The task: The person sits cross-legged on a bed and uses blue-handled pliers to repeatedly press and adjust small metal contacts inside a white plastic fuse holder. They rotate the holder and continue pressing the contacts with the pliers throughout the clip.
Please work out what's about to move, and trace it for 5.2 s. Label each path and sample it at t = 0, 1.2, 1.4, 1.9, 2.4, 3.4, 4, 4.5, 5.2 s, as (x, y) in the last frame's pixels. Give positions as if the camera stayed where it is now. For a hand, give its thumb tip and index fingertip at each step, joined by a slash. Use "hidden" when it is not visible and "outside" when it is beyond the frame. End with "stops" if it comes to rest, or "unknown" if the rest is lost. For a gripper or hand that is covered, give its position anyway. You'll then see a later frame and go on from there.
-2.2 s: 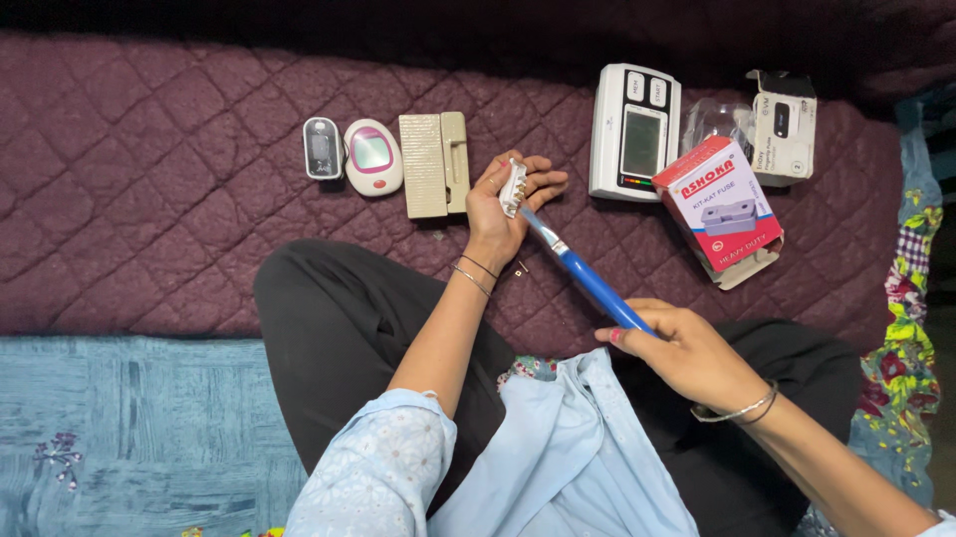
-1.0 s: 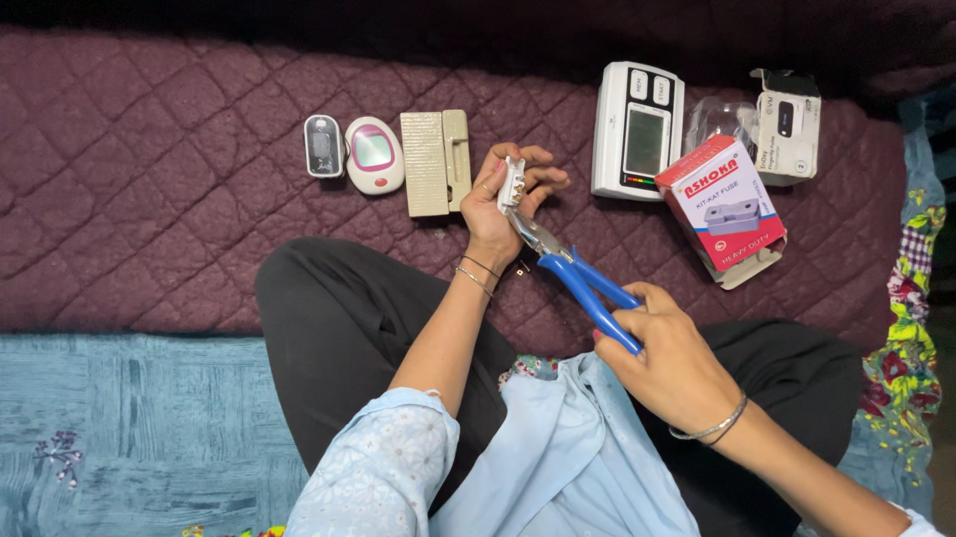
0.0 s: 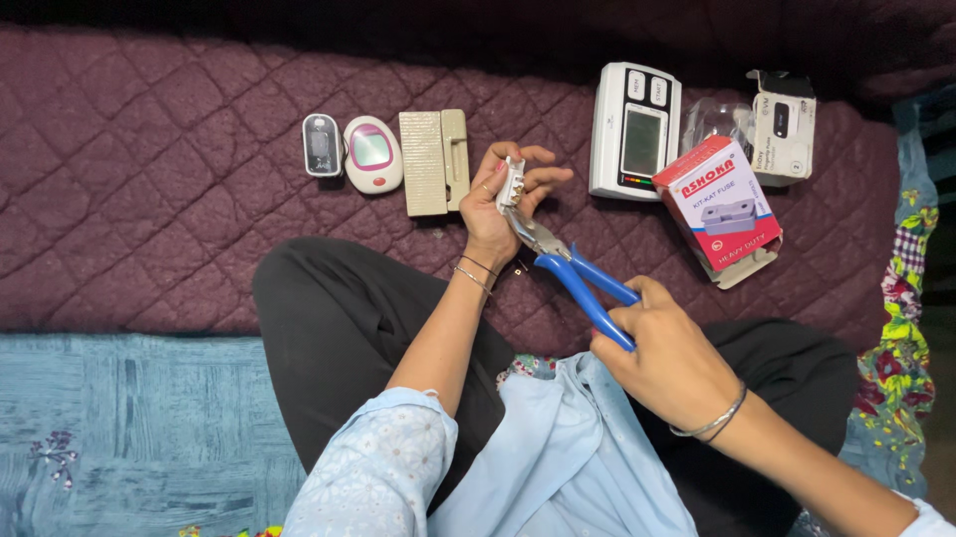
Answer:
right hand: (601, 341)/(608, 337) (607, 339)/(624, 328) (610, 340)/(626, 327) (614, 332)/(625, 328) (613, 336)/(632, 323) (617, 330)/(626, 322) (613, 326)/(632, 331) (615, 332)/(634, 315) (613, 328)/(622, 317)

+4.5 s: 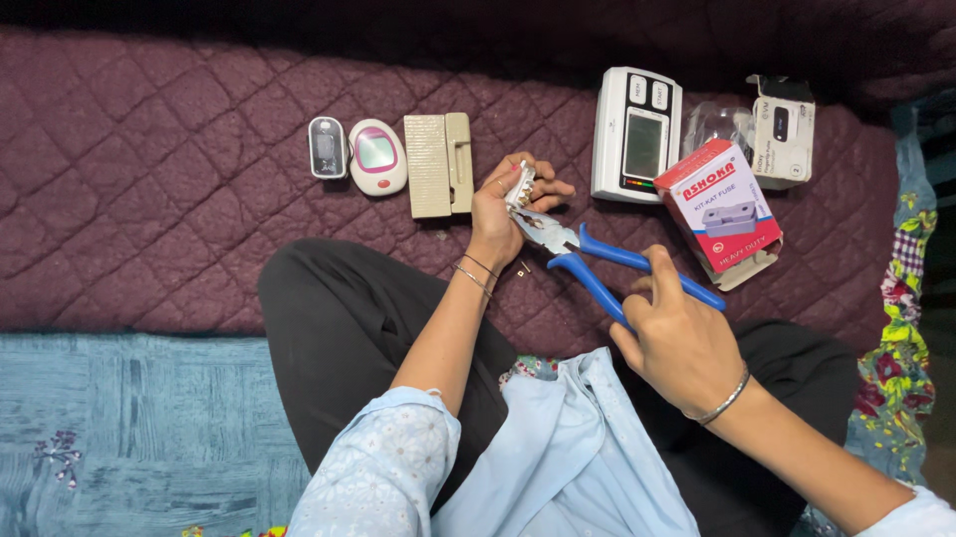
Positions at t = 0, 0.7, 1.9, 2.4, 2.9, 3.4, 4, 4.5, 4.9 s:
blue-handled pliers: (590, 263) (587, 261) (585, 265) (586, 263) (591, 264) (627, 262) (594, 232) stops
right hand: (618, 332)/(637, 315) (616, 327)/(625, 317) (608, 324)/(615, 308) (608, 321)/(615, 308) (615, 324)/(630, 314) (637, 304)/(648, 288) (555, 243)/(557, 230) (518, 220)/(528, 206) (517, 220)/(525, 208)

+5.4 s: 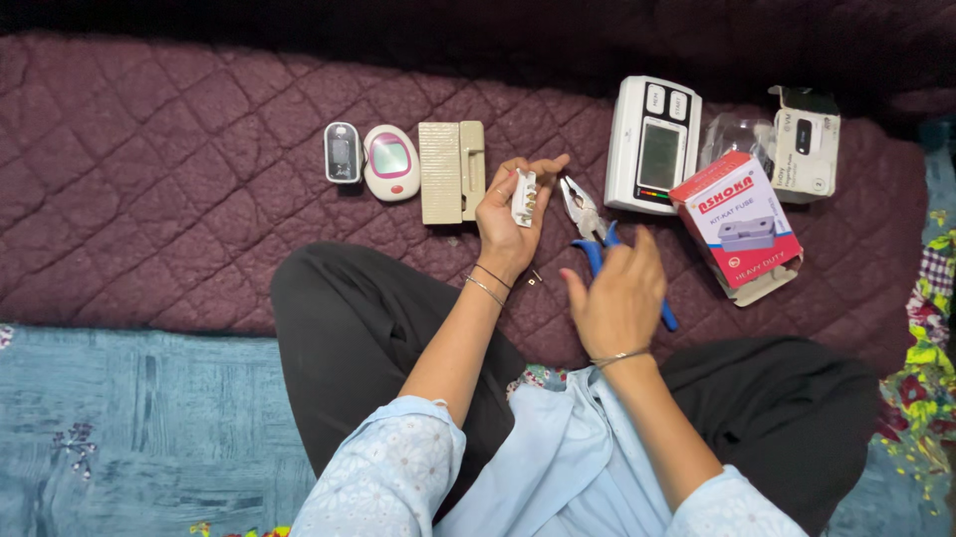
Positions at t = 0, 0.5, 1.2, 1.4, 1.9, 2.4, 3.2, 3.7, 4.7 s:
blue-handled pliers: (608, 248) (607, 272) (585, 282) (580, 293) (588, 281) (597, 280) (602, 281) (600, 274) (590, 281)
left hand: (515, 175)/(526, 170) (511, 172)/(522, 166) (509, 167)/(523, 156) (508, 168)/(523, 161) (514, 170)/(530, 165) (525, 169)/(542, 167) (538, 184)/(556, 180) (541, 187)/(560, 182) (536, 174)/(546, 185)
right hand: (566, 271)/(613, 254) (591, 294)/(616, 296) (579, 312)/(595, 316) (571, 314)/(589, 321) (575, 302)/(600, 305) (584, 301)/(610, 304) (592, 296)/(615, 303) (596, 293)/(621, 305) (587, 301)/(612, 297)

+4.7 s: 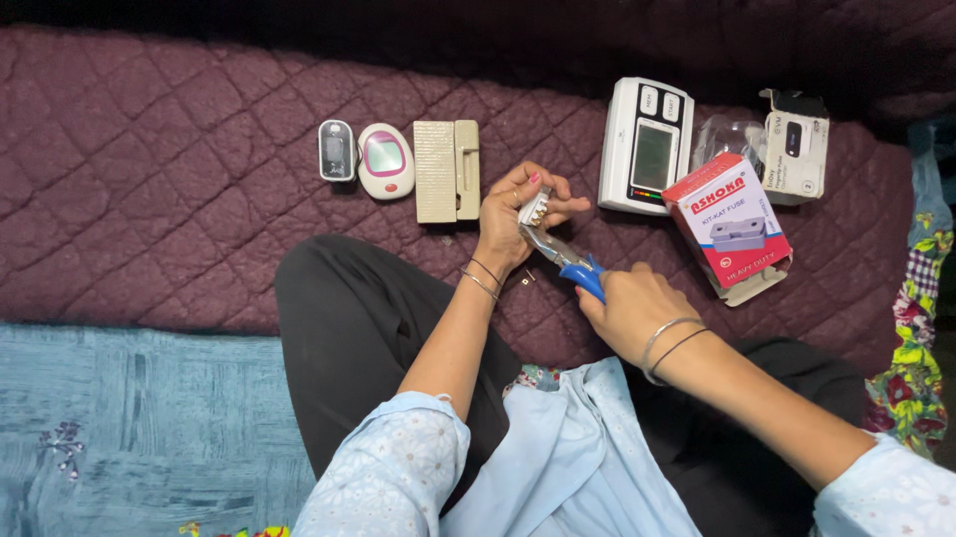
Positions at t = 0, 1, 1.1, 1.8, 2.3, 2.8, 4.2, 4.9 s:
blue-handled pliers: (589, 277) (588, 295) (587, 294) (574, 294) (577, 292) (589, 304) (594, 297) (601, 278)
left hand: (535, 172)/(545, 183) (522, 170)/(537, 179) (523, 170)/(537, 180) (518, 171)/(533, 177) (522, 168)/(536, 176) (556, 186)/(566, 201) (546, 181)/(546, 216) (516, 154)/(562, 209)
right hand: (584, 298)/(609, 295) (602, 342)/(595, 291) (604, 344)/(595, 295) (590, 364)/(582, 287) (586, 362)/(586, 285) (600, 362)/(569, 323) (627, 360)/(585, 328) (668, 335)/(605, 302)

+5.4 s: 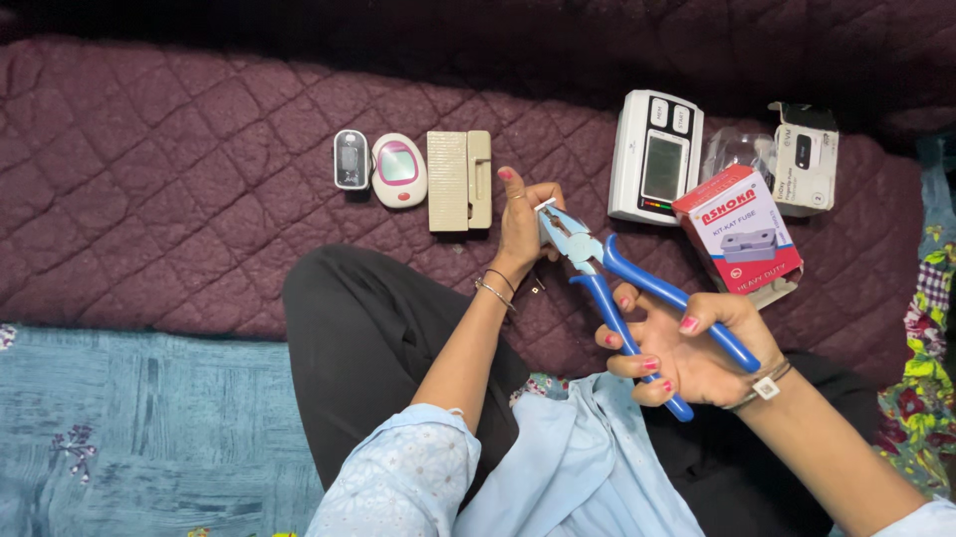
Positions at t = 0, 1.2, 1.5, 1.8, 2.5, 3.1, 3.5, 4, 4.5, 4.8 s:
blue-handled pliers: (612, 282) (631, 282) (618, 257) (643, 266) (643, 266) (619, 261) (613, 272) (629, 285) stops
white fuse holder with metal contacts: (547, 212) (541, 217) (545, 218) (553, 220) (561, 226) (555, 218) (543, 214) (554, 211) (558, 216) (558, 218)
left hand: (501, 171)/(555, 221) (521, 160)/(547, 217) (537, 164)/(552, 215) (553, 174)/(568, 214) (571, 184)/(578, 219) (548, 168)/(564, 210) (536, 187)/(566, 194) (545, 200)/(575, 197) (551, 205)/(579, 202) (553, 207)/(582, 203)
right hand: (696, 328)/(631, 305) (649, 333)/(643, 316) (610, 279)/(623, 248) (561, 223)/(565, 206) (579, 229)/(578, 214) (605, 268)/(635, 254) (611, 319)/(634, 305) (645, 325)/(621, 338) (655, 321)/(692, 342) (656, 319)/(693, 340)

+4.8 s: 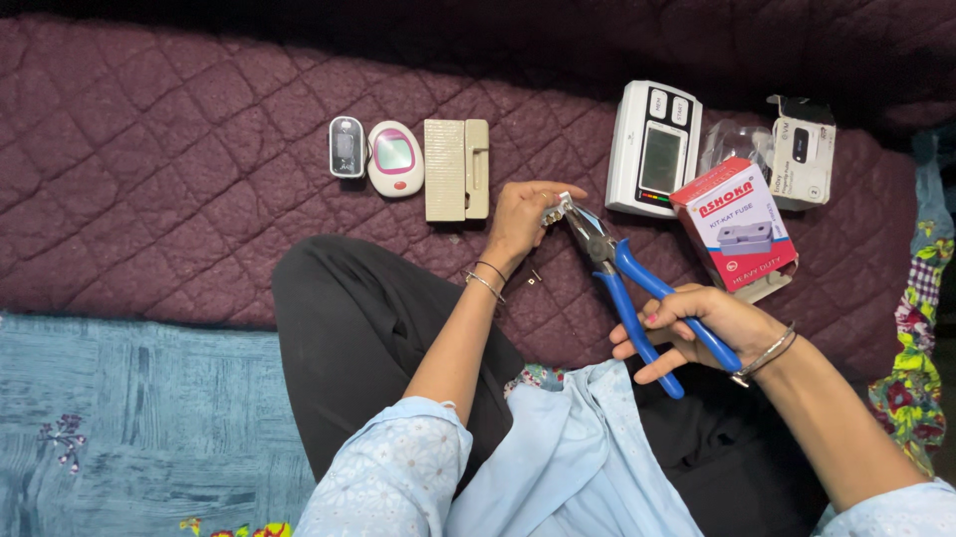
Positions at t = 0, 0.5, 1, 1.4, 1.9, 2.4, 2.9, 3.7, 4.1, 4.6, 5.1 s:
right hand: (652, 312)/(690, 333) (650, 308)/(691, 327) (646, 309)/(681, 328) (640, 318)/(660, 333) (641, 308)/(672, 329) (657, 308)/(693, 328) (656, 303)/(685, 327) (659, 291)/(689, 317) (647, 297)/(673, 321) (640, 305)/(672, 324) (635, 313)/(644, 335)

